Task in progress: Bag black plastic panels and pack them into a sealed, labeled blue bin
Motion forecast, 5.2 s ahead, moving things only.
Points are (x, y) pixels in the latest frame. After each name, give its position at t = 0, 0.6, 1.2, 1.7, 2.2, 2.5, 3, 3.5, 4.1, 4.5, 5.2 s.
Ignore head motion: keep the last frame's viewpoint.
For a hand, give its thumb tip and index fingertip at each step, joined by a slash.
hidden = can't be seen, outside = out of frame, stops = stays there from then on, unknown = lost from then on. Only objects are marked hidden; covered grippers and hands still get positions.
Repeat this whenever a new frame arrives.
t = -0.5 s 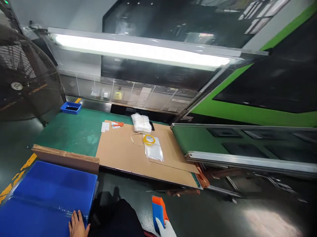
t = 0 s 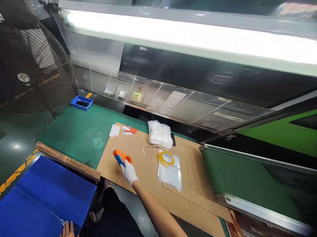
white sheet of printed stickers: (115, 130) (115, 130) (115, 130) (117, 132) (118, 134) (119, 132) (119, 130) (117, 130) (120, 125) (117, 131) (115, 130)
small white sticker: hidden hidden hidden hidden hidden hidden hidden hidden (131, 139) (135, 147) (133, 148)
right hand: (122, 165)/(122, 164) (122, 141)/(121, 141) (118, 135)/(118, 137) (122, 137)/(121, 138) (123, 137)/(122, 138) (128, 133)/(126, 136) (127, 132)/(126, 134) (126, 134)/(124, 135) (131, 137)/(129, 140) (134, 145)/(134, 150) (139, 135)/(138, 133)

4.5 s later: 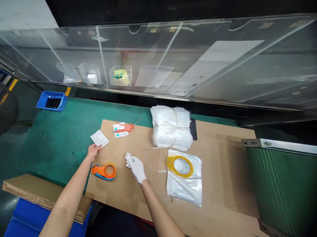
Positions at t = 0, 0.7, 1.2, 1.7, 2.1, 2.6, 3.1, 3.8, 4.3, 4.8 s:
small white sticker: (128, 156) (125, 148) stops
white label card with teal dot: (121, 134) (121, 134) (121, 134) (122, 133) (122, 133) (123, 132) (123, 132) (122, 132) (122, 132) (129, 133)
left hand: (105, 143)/(101, 146) (120, 132)/(122, 132) (117, 129)/(117, 128) (117, 134)/(120, 135) (118, 134)/(120, 135) (117, 134)/(119, 132) (117, 132)/(117, 127) stops
right hand: (125, 156)/(126, 162) (134, 133)/(133, 129) (123, 137)/(123, 135) (123, 135)/(122, 134) (127, 134)/(125, 133) (123, 134)/(123, 134) (122, 136)/(123, 136) (119, 134)/(120, 135) (119, 133)/(119, 134) (134, 131)/(132, 134)

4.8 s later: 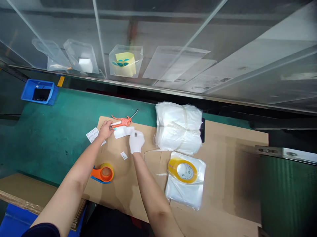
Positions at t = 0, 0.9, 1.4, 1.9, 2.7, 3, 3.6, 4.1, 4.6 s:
small white sticker: (124, 155) (124, 155) (120, 155) (120, 158) outside hidden hidden hidden hidden
white label card with teal dot: (129, 131) (106, 164) (67, 193) (69, 201) outside outside outside outside outside
left hand: (113, 130)/(114, 124) (100, 170)/(105, 165) (56, 200)/(63, 182) (57, 207)/(64, 190) outside outside outside outside outside
right hand: (135, 129)/(131, 132) (104, 175)/(104, 167) (120, 158)/(122, 153) (119, 157)/(120, 161) outside outside outside (92, 223)/(92, 218) (82, 215)/(85, 204)

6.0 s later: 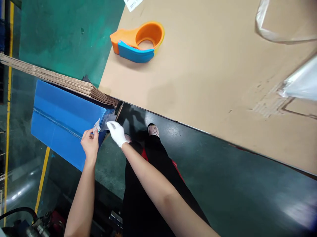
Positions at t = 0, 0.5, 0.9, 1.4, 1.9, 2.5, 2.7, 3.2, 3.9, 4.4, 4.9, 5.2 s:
white label card with teal dot: (97, 127) (94, 137) (87, 134) (88, 134) (87, 134) (93, 115) stops
left hand: (95, 130)/(96, 130) (93, 139)/(93, 141) (89, 136)/(88, 137) (89, 136)/(89, 137) (89, 135)/(88, 136) (96, 116)/(95, 116) stops
right hand: (110, 122)/(108, 121) (107, 120)/(109, 119) (110, 121)/(110, 123) (111, 118)/(112, 113) (112, 118)/(111, 116) (109, 119)/(108, 120) (108, 119)/(108, 122) (106, 129)/(104, 129) (119, 123)/(117, 121) (111, 122)/(113, 119) (124, 116)/(121, 117) (118, 116)/(121, 114)

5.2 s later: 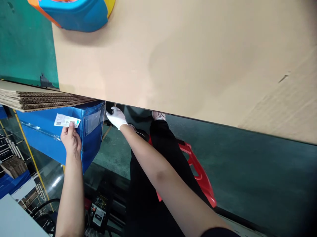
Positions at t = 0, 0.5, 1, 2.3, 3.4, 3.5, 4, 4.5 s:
right hand: (107, 112)/(111, 108) (103, 118)/(102, 119) (104, 120)/(103, 121) (103, 129)/(101, 120) (106, 117)/(105, 115) (104, 118)/(104, 114) (102, 121)/(101, 118) (102, 130)/(100, 121)

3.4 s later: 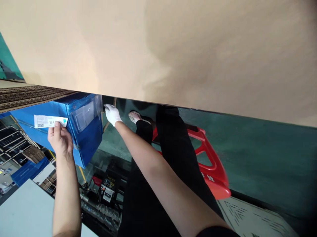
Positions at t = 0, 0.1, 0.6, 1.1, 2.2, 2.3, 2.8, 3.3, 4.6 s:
white label card with teal dot: (51, 122) (51, 121) (51, 122) (52, 122) (56, 122) (57, 122) (56, 123) (57, 123) (60, 123)
clear plastic label pouch: (86, 115) (86, 115) (86, 115) (86, 115) (86, 117) (88, 117) (86, 122) (88, 120) (84, 118)
left hand: (58, 121)/(57, 121) (58, 121)/(57, 121) (59, 122)/(56, 120) (59, 122)/(58, 120) (60, 124)/(61, 120) (60, 124)/(61, 121) (59, 125)/(61, 121) (59, 125)/(62, 121) (61, 125)/(64, 120)
right hand: (104, 108)/(102, 105) (102, 110)/(101, 105) (99, 113)/(98, 109) (101, 123)/(98, 113) (87, 118)/(89, 117) (92, 117)/(93, 120) (96, 128)/(97, 133) (97, 118)/(96, 112) (94, 114)/(90, 112)

